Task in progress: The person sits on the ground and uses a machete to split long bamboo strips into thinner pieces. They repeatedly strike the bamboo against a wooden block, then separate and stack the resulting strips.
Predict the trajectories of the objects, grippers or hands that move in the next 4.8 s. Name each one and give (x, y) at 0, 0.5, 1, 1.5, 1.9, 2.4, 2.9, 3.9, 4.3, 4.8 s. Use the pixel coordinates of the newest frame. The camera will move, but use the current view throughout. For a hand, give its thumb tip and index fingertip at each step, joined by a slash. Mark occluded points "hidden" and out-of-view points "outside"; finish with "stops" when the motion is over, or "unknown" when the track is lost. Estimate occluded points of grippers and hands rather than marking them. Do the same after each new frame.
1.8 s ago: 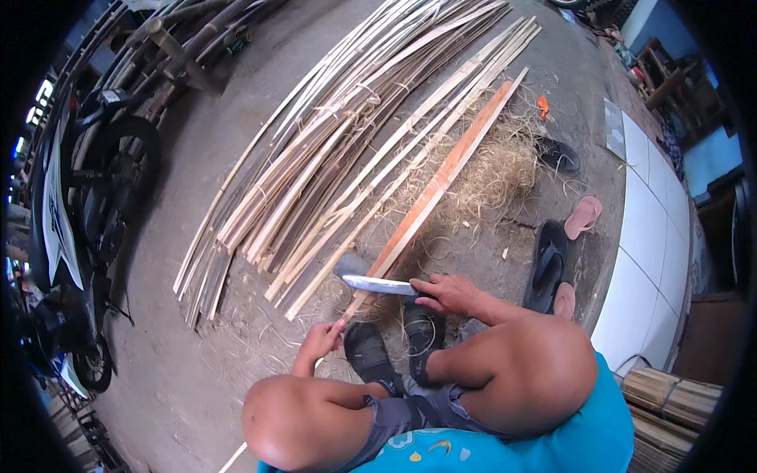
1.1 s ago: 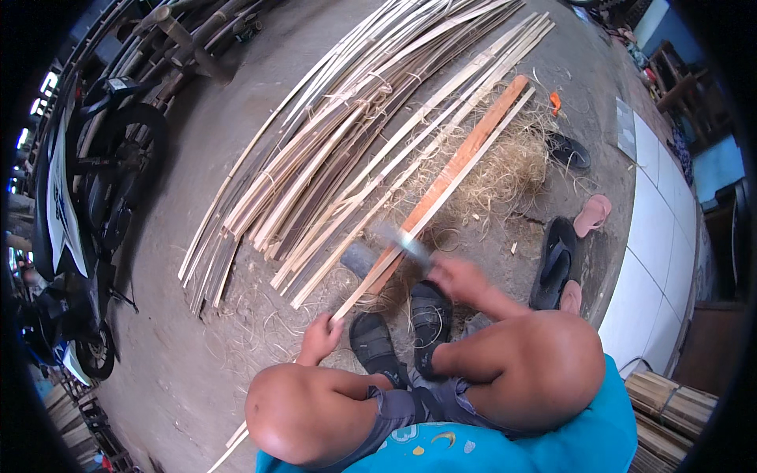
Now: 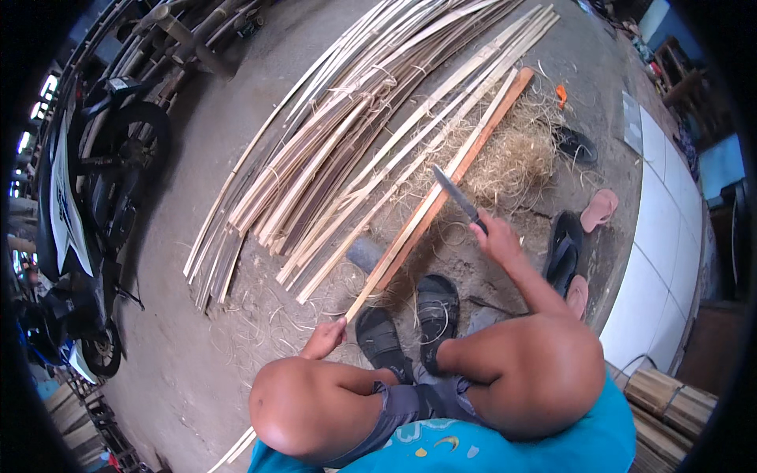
machete: (458, 196) (398, 256) (379, 297) (385, 261) (398, 250) (520, 175) (529, 184) (391, 267) (453, 204) (388, 281)
thin bamboo strip: (428, 201) (432, 191) (432, 201) (424, 205) (415, 220) (390, 242) (406, 243) (399, 250) (384, 258) (403, 247)
left hand: (392, 397)/(388, 383) (356, 311)/(356, 312) (362, 301)/(356, 305) (349, 315)/(347, 321) (345, 314)/(343, 318) (317, 328)/(317, 325) (344, 306)/(341, 312) (329, 324)/(333, 342) (329, 320)/(331, 333) (360, 299)/(353, 308)
right hand: (458, 244)/(462, 230) (444, 260)/(443, 243) (426, 307)/(422, 288) (454, 246)/(455, 237) (448, 252)/(449, 235) (510, 210)/(513, 201) (506, 212)/(513, 207) (465, 236)/(467, 224) (468, 233)/(471, 217) (438, 292)/(437, 272)

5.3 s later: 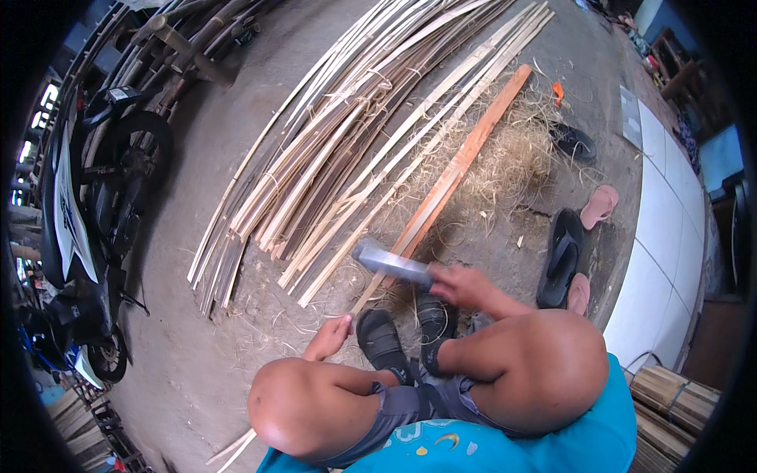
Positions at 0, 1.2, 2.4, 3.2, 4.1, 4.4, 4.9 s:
machete: (395, 265) (458, 198) (424, 231) (406, 277) (426, 208) (408, 262) (416, 243)
thin bamboo strip: (402, 245) (281, 368) stops
thin bamboo strip with dark side: hidden (394, 157) (470, 159) (474, 150) (470, 152) stops
left hand: (348, 320)/(348, 336) (366, 192)/(361, 191) (464, 166)/(461, 168) (471, 158)/(466, 158) (466, 156)/(466, 164) stops
right hand: (448, 268)/(450, 251) (438, 227)/(452, 224) (459, 274)/(456, 270) (446, 289)/(440, 276) (439, 300)/(439, 288) (445, 280)/(440, 279) (442, 290)/(437, 278)

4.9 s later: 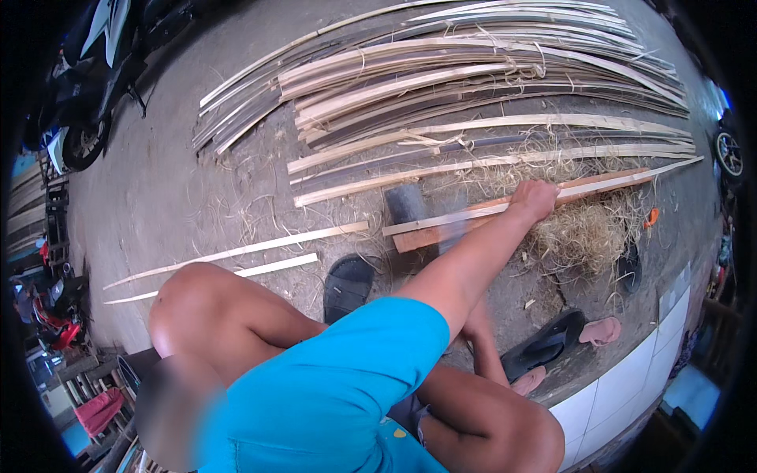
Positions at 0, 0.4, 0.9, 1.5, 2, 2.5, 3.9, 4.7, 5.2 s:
machete: (452, 231) (476, 254) (523, 234) (582, 239) (542, 213) (604, 246) (584, 239) (562, 236) (599, 266)
thin bamboo strip with dark side: (561, 193) (553, 187) (553, 202) (533, 198) (544, 200) (524, 217) (533, 196) (529, 211) (518, 202)
left hand: (556, 192)/(549, 196) (528, 187)/(523, 182) (390, 235)/(383, 244) (338, 241)/(332, 253) (364, 238)/(359, 239) (298, 275)/(296, 273) (350, 246)/(337, 254) (294, 294)/(288, 290) (326, 247)/(315, 246)
right hand: (441, 294)/(443, 276) (467, 279)/(462, 283) (495, 281)/(509, 264) (553, 270)/(554, 269) (521, 255)/(532, 250) (580, 267)/(584, 269) (553, 260)/(559, 258) (541, 266)/(551, 258) (569, 277)/(570, 277)

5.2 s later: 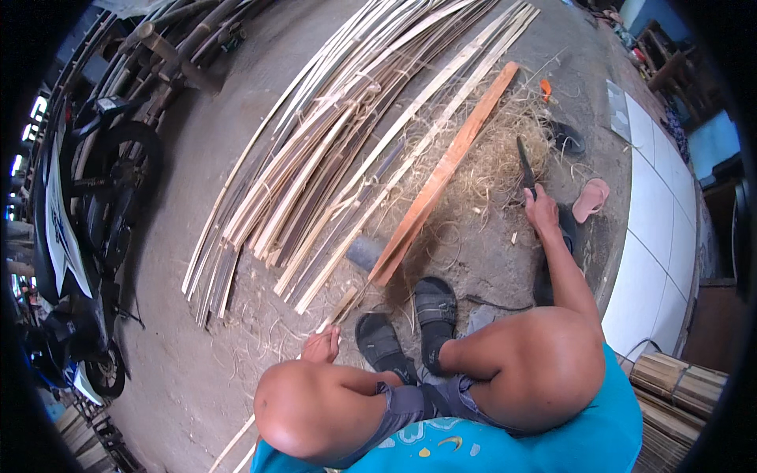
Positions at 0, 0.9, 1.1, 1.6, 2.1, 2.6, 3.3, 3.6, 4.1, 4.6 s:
machete: (525, 166) (384, 282) (446, 199) (386, 264) (376, 293) (423, 221) (430, 231) (409, 235) (433, 219) hidden
thin bamboo strip with dark side: (433, 189) (433, 179) (428, 193) (422, 185) (424, 186) (416, 215) (407, 218) (406, 221) (414, 220) (408, 223)
left hand: (338, 330)/(332, 336) (336, 327)/(335, 343) (331, 330)/(332, 345) (330, 326)/(332, 339) (352, 309)/(346, 310) (341, 324)/(334, 327) (334, 328)/(333, 340) (346, 314)/(348, 326) (351, 315)/(347, 317) (356, 314)/(353, 320)
right hand: (513, 196)/(517, 195) (431, 278)/(428, 262) (455, 234)/(458, 218) (446, 230)/(446, 215) (427, 281)/(427, 268) (455, 245)/(457, 229) (461, 230)/(462, 217) (445, 248)/(445, 233) (455, 251)/(458, 237) (482, 200)/(486, 191)

